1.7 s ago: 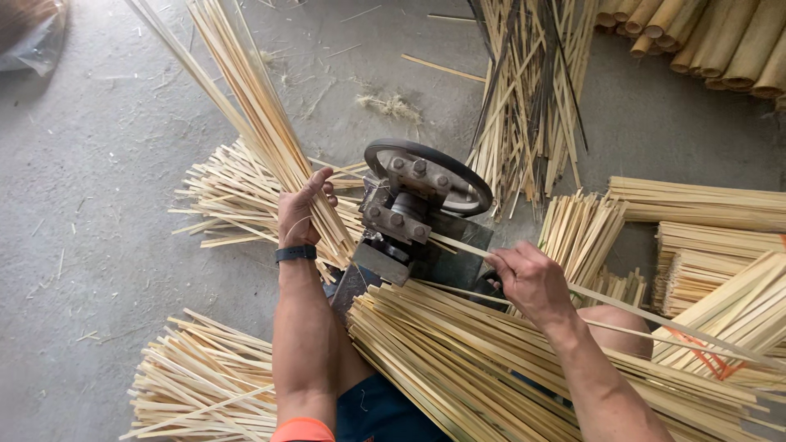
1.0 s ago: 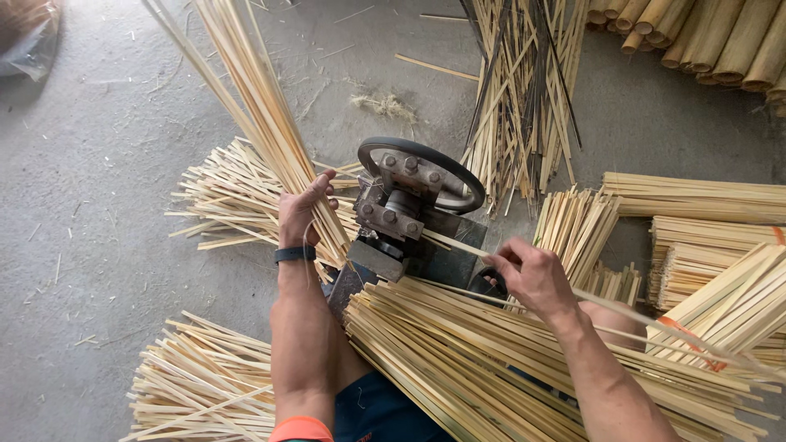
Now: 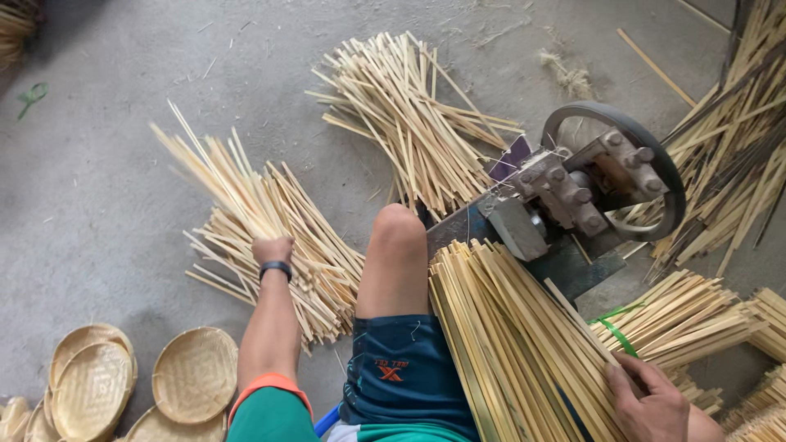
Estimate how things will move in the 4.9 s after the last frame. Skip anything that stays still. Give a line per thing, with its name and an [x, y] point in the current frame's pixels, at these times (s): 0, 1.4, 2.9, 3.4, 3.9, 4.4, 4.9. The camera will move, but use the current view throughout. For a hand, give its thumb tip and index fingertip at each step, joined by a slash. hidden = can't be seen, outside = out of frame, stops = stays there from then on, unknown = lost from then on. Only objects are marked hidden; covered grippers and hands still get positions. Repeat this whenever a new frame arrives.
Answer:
bunch of split bamboo strips: hidden hidden [487, 47] [520, 61] [518, 55] [514, 73] [505, 58]
thin bamboo strip: [620, 368] outside hidden hidden hidden hidden hidden
thin bamboo strip: hidden hidden outside [691, 417] [461, 25] hidden hidden
thin bamboo strip: hidden hidden hidden hidden [673, 422] [603, 295] [451, 9]
left hand: [292, 237]/[276, 240] [604, 424]/[612, 401] [498, 129]/[508, 132] [521, 134]/[531, 146] [522, 126]/[530, 136] [522, 131]/[520, 142] [510, 110]/[517, 124]
right hand: [612, 370]/[621, 358] [696, 382]/[694, 369] [649, 400]/[651, 387] [624, 350]/[638, 335] [649, 400]/[648, 390] [635, 360]/[649, 354] [636, 412]/[635, 409]

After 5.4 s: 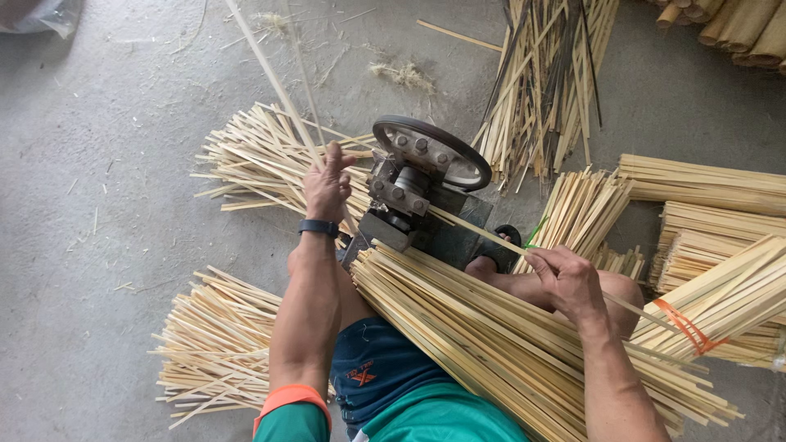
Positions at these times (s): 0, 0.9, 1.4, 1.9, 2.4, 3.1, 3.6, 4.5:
bunch of split bamboo strips: [292, 110] [248, 104] [303, 99] [249, 100] [308, 99] [242, 106] [270, 91] [293, 92]
thin bamboo strip: hidden [590, 292] [349, 159] hidden hidden hidden hidden hidden
thin bamboo strip: hidden hidden hidden [602, 305] [492, 236] hidden hidden hidden
left hand: [331, 146]/[340, 160] [290, 142]/[310, 147] [330, 141]/[343, 153] [290, 142]/[307, 146] [338, 148]/[344, 155] [279, 140]/[293, 140] [310, 143]/[316, 152] [331, 148]/[337, 158]
right hand: [528, 263]/[530, 254] [559, 273]/[557, 272] [517, 303]/[514, 286] [582, 299]/[581, 296] [534, 267]/[541, 256] [573, 277]/[576, 271] [557, 273]/[562, 266] [548, 270]/[554, 265]

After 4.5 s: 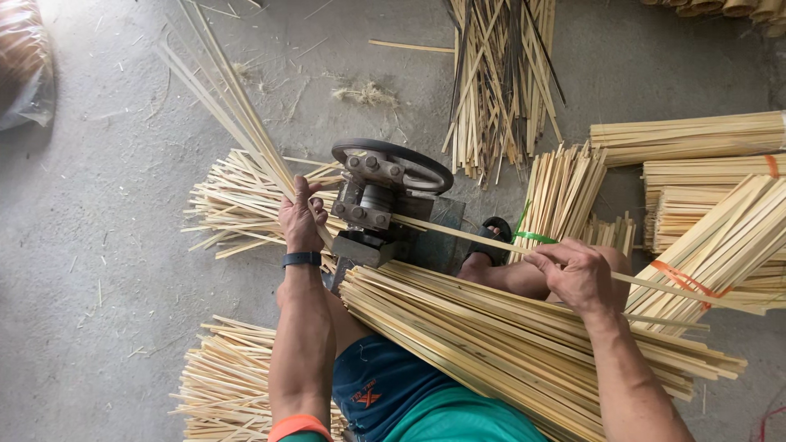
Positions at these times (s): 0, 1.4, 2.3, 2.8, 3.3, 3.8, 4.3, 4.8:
bunch of split bamboo strips: [252, 133] [216, 160] [259, 140] [211, 160] [254, 144] [213, 151] [244, 144] [244, 148]
thin bamboo strip: hidden [598, 281] [328, 194] hidden hidden hidden hidden hidden
thin bamboo strip: hidden hidden [549, 298] [588, 273] [331, 196] hidden hidden hidden
thin bamboo strip: hidden hidden hidden hidden hidden [596, 285] [415, 220] hidden
left hand: [297, 178]/[307, 186] [257, 185]/[274, 181] [298, 176]/[305, 183] [254, 180]/[265, 185] [303, 178]/[304, 180] [263, 178]/[277, 188] [298, 178]/[295, 178] [289, 173]/[290, 176]
right hand: [527, 259]/[532, 252] [584, 281]/[588, 283] [534, 302]/[538, 291] [580, 268]/[577, 268] [520, 289]/[515, 282] [548, 269]/[545, 264] [516, 262]/[522, 249] [536, 286]/[535, 277]

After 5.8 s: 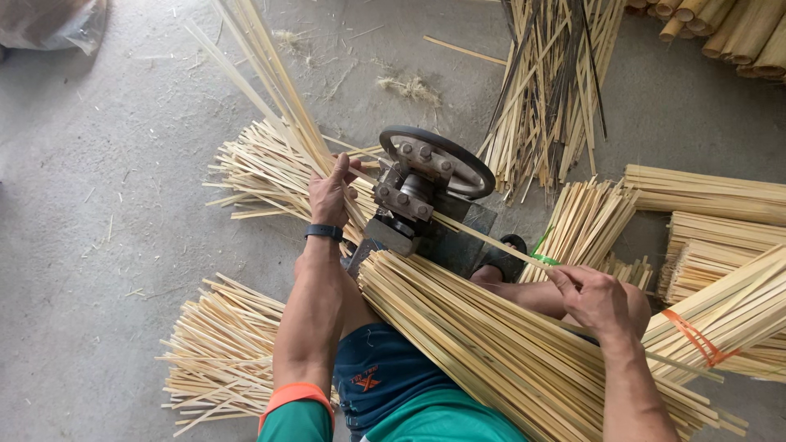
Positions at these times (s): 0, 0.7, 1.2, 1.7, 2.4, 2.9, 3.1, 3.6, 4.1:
bunch of split bamboo strips: [292, 120] [277, 120] [286, 119] [301, 115] [277, 116] [288, 109] [295, 115] [294, 118] [264, 122]
thin bamboo strip: [504, 248] [225, 104] hidden hidden hidden hidden hidden hidden hidden
thin bamboo strip: hidden hidden [597, 297] [499, 245] [231, 113] hidden hidden hidden hidden
thin bamboo strip: hidden hidden hidden hidden [619, 313] [594, 299] [589, 300] [337, 163] [228, 123]
left hand: [342, 157]/[338, 155] [315, 148]/[321, 156] [333, 155]/[331, 154] [345, 156]/[345, 156] [318, 145]/[324, 156] [333, 154]/[334, 160] [338, 151]/[337, 158] [334, 154]/[338, 161] [308, 152]/[314, 160]
right hand: [551, 277]/[553, 271] [558, 321]/[560, 318] [598, 303]/[598, 294] [541, 283]/[544, 264] [582, 294]/[580, 291] [550, 279]/[549, 273] [537, 276]/[537, 271] [528, 321]/[527, 312] [560, 325]/[557, 320]

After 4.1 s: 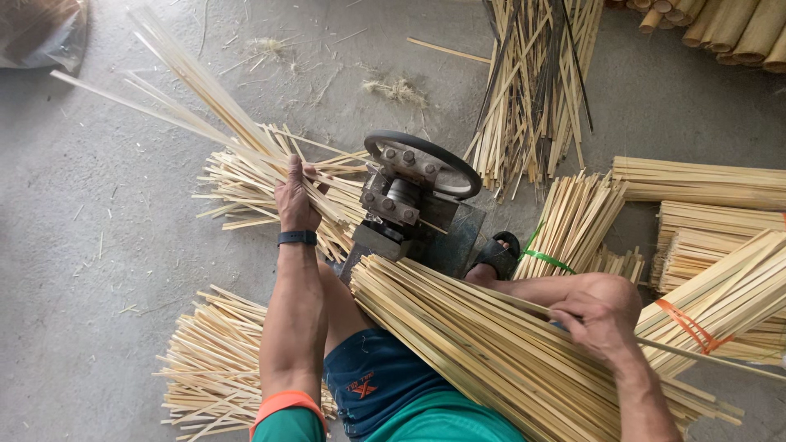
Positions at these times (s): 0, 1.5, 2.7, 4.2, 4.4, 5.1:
bunch of split bamboo strips: [246, 133] [262, 124] [246, 127] [279, 117] [286, 115] [267, 121]
thin bamboo strip: hidden hidden hidden [579, 295] [551, 274] [212, 138]
left hand: [292, 159]/[298, 168] [300, 160]/[303, 164] [295, 158]/[300, 166] [327, 162]/[323, 161] [328, 162]/[324, 158] [302, 158]/[304, 162]
right hand: [552, 317]/[549, 313] [570, 305]/[566, 304] [555, 288]/[556, 283] [546, 283]/[542, 279] [519, 269]/[521, 258] [577, 307]/[576, 302]

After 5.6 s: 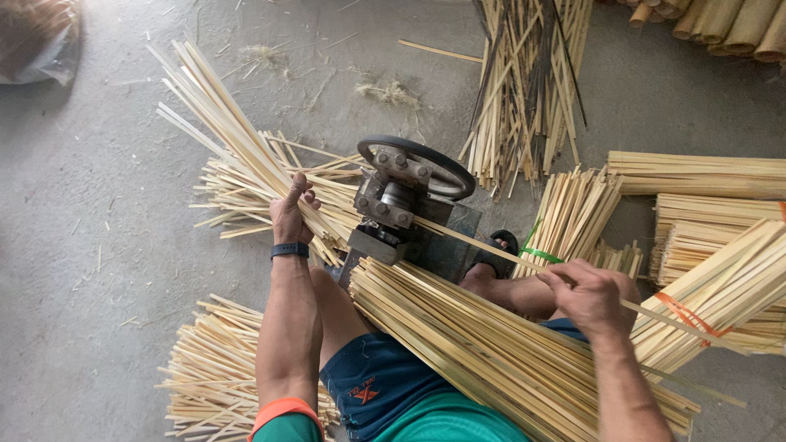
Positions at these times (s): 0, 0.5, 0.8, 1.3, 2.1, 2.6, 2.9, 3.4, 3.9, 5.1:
bunch of split bamboo strips: [246, 145] [268, 132] [264, 137] [233, 147] [282, 130] [248, 143] [260, 130] [268, 130] [248, 136] [269, 131]
thin bamboo strip: [553, 275] [348, 188] [215, 144] hidden hidden hidden hidden hidden hidden hidden
thin bamboo strip: hidden hidden [584, 330] [604, 311] [328, 184] hidden hidden hidden hidden hidden
thin bamboo strip: hidden hidden hidden hidden [563, 322] [595, 295] [583, 290] [423, 224] [198, 155] hidden
thin bamboo strip: hidden hidden hidden hidden hidden hidden hidden hidden [589, 321] [388, 210]
left hand: [298, 176]/[298, 176] [315, 172]/[313, 167] [307, 169]/[309, 166] [283, 169]/[291, 175] [328, 175]/[324, 168] [295, 172]/[302, 178] [318, 175]/[311, 169] [323, 177]/[316, 170] [297, 174]/[301, 175] [318, 175]/[315, 169]
right hand: [543, 277]/[546, 271] [508, 323]/[509, 304] [526, 315]/[523, 309] [575, 303]/[571, 297] [520, 312]/[518, 303] [559, 288]/[560, 278] [546, 281]/[548, 266] [525, 275]/[529, 256] [561, 317]/[558, 312] [536, 311]/[535, 293]

